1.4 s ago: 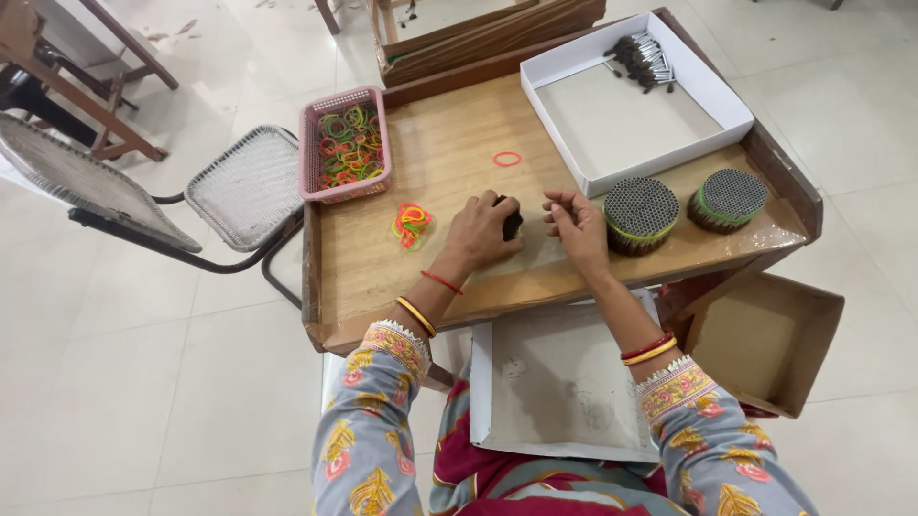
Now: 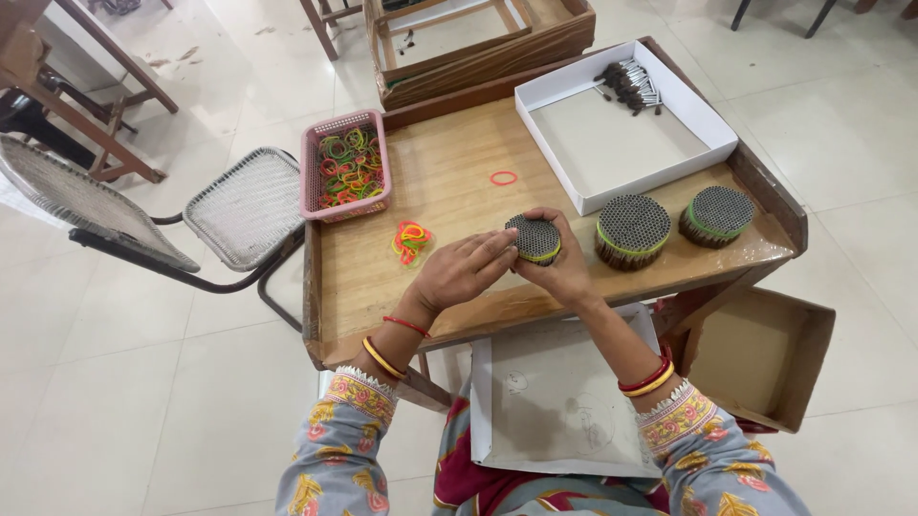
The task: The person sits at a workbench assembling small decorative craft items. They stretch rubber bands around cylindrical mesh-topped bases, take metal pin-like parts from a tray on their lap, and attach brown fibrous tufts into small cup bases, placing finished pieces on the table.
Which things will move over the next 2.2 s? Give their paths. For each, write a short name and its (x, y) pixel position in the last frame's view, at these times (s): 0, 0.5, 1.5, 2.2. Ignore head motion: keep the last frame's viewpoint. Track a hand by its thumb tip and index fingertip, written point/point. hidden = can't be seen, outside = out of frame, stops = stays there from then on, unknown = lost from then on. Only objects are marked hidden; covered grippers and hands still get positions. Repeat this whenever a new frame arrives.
small bundle of tubes with brown tips: (534, 239) (533, 239) (541, 229) (517, 252)
yellow rubber band: (539, 258) (539, 258) (503, 230) (533, 260)
left hand: (500, 265)/(512, 247) (510, 270)/(516, 255) (451, 218)/(459, 220) (539, 276)/(517, 220)
right hand: (512, 261)/(526, 218) (512, 259)/(531, 215) (527, 247)/(548, 208) (508, 272)/(515, 204)

